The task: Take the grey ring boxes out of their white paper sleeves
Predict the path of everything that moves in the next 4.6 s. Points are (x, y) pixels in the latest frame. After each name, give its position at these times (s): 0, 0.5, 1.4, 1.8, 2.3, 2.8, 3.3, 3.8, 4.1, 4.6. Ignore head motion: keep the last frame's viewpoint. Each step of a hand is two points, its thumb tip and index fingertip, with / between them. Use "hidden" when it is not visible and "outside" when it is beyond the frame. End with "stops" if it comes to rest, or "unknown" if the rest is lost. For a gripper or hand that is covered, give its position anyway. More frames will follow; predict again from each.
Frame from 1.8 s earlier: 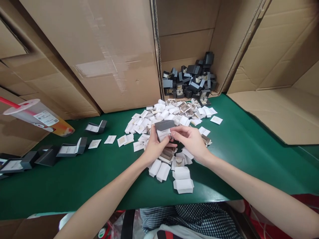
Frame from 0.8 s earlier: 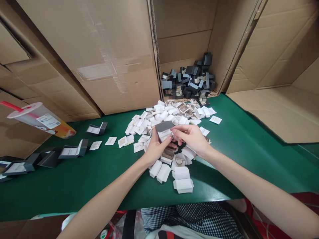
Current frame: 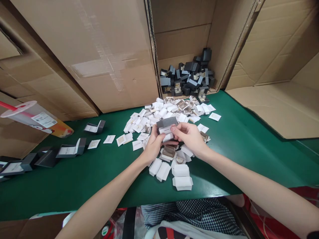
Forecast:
grey ring box with white lining: (167, 127) (167, 127) (167, 129) (163, 128) (157, 125) (162, 128) (161, 128) (163, 128) (164, 128) (158, 129)
left hand: (167, 133)/(166, 124) (168, 132)/(163, 123) (167, 132)/(162, 122) (164, 129)/(163, 124) (162, 126)/(161, 121) (163, 126)/(162, 122) (159, 125)/(160, 121) (158, 123)/(160, 118) (160, 126)/(160, 117) (161, 128)/(157, 122)
right hand: (171, 128)/(177, 136) (172, 129)/(175, 132) (171, 133)/(167, 135) (168, 136)/(163, 132) (169, 139)/(160, 133) (170, 136)/(163, 129) (170, 137)/(164, 129) (173, 134)/(165, 128) (175, 135)/(164, 129) (173, 135)/(166, 133)

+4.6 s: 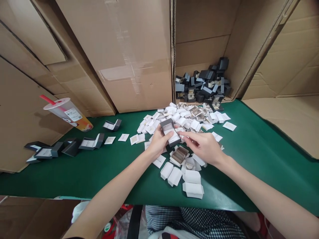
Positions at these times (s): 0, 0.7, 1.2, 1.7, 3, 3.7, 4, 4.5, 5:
grey ring box with white lining: (170, 131) (159, 127) (128, 120) (124, 114) stops
closed grey ring box: hidden hidden hidden hidden (197, 94) (194, 91) (207, 93) (229, 119) (248, 129)
open grey ring box: hidden hidden hidden hidden hidden (194, 86) (202, 88) (221, 111) (175, 122)
left hand: (175, 131)/(171, 124) (162, 123)/(158, 118) (130, 118)/(127, 116) (130, 126)/(122, 123) (164, 134)/(170, 125) (164, 133)/(169, 126) (163, 133)/(169, 126) (166, 128)/(172, 125) (167, 130)/(165, 118)
right hand: (186, 138)/(180, 136) (195, 132)/(189, 132) (201, 129)/(196, 128) (200, 130)/(194, 129) (199, 98)/(198, 91) (196, 96)/(195, 92) (204, 99)/(205, 95) (220, 120)/(223, 118) (179, 128)/(176, 129)

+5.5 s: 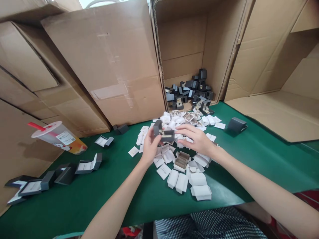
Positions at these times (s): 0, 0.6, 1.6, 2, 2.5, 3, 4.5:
open grey ring box: (164, 133) hidden (154, 136) (155, 136) (156, 136) (157, 137) (162, 139)
white lid lining card: hidden hidden (170, 132) (172, 133) (172, 133) (170, 134) (179, 134)
right hand: (180, 141)/(175, 135) (174, 151)/(171, 148) (182, 134)/(177, 131) (182, 134)/(178, 132) (182, 134)/(177, 132) (180, 142)/(175, 137) (181, 137)/(180, 135)

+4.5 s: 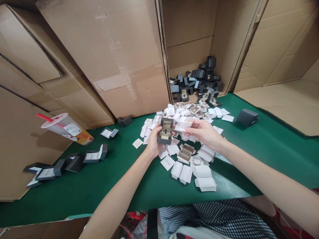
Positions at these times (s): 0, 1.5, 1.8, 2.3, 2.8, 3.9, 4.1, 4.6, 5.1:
open grey ring box: (165, 131) (172, 134) (171, 136) (171, 137) (171, 137) (167, 132) stops
white lid lining card: (183, 126) (173, 136) (172, 136) (172, 136) (171, 134) (166, 130) stops
white folded ring insert: hidden hidden hidden hidden hidden (208, 127) (207, 126) (199, 120) (189, 120)
left hand: (164, 127)/(168, 121) (174, 133)/(172, 126) (173, 132)/(171, 128) (172, 134)/(172, 129) (173, 138)/(172, 126) (170, 134)/(164, 123) stops
right hand: (185, 128)/(184, 127) (178, 144)/(176, 143) (177, 146)/(175, 144) (176, 148)/(173, 144) (178, 145)/(174, 142) (200, 134)/(203, 132) (200, 133)/(202, 129) (196, 124)/(197, 123) (191, 119)/(188, 120)

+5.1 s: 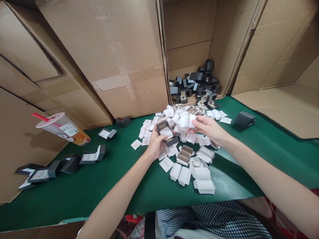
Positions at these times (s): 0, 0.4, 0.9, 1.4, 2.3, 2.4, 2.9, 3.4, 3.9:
white folded ring insert: (188, 121) (194, 122) (188, 129) (181, 129) (180, 134) (180, 134) (181, 136) (183, 136) (186, 134)
right hand: (191, 121)/(187, 122) (192, 124)/(189, 121) (192, 130)/(185, 128) (186, 135)/(180, 128) (184, 142)/(178, 131) (184, 143)/(177, 131) (184, 145)/(178, 136) (184, 143)/(182, 135) (183, 141)/(183, 134)

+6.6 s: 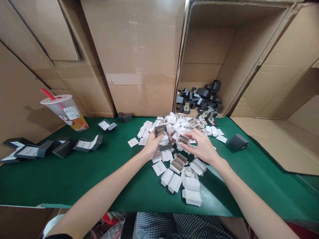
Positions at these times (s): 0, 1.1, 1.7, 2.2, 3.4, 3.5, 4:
open grey ring box: (163, 137) (169, 145) (166, 141) (168, 141) (171, 145) stops
white lid lining card: (164, 138) (169, 142) (166, 141) (167, 141) hidden hidden hidden
white folded ring insert: (183, 140) (183, 141) (195, 130) (194, 133) (174, 148) (174, 148) (173, 150)
left hand: (166, 133)/(165, 130) (172, 138)/(173, 137) (170, 137)/(168, 132) (172, 139)/(169, 132) (170, 138)/(173, 134) stops
right hand: (183, 144)/(183, 137) (182, 145)/(180, 136) (199, 129)/(190, 125) (197, 134)/(195, 129) (179, 155)/(175, 149) (180, 155)/(175, 147) (178, 155)/(173, 152)

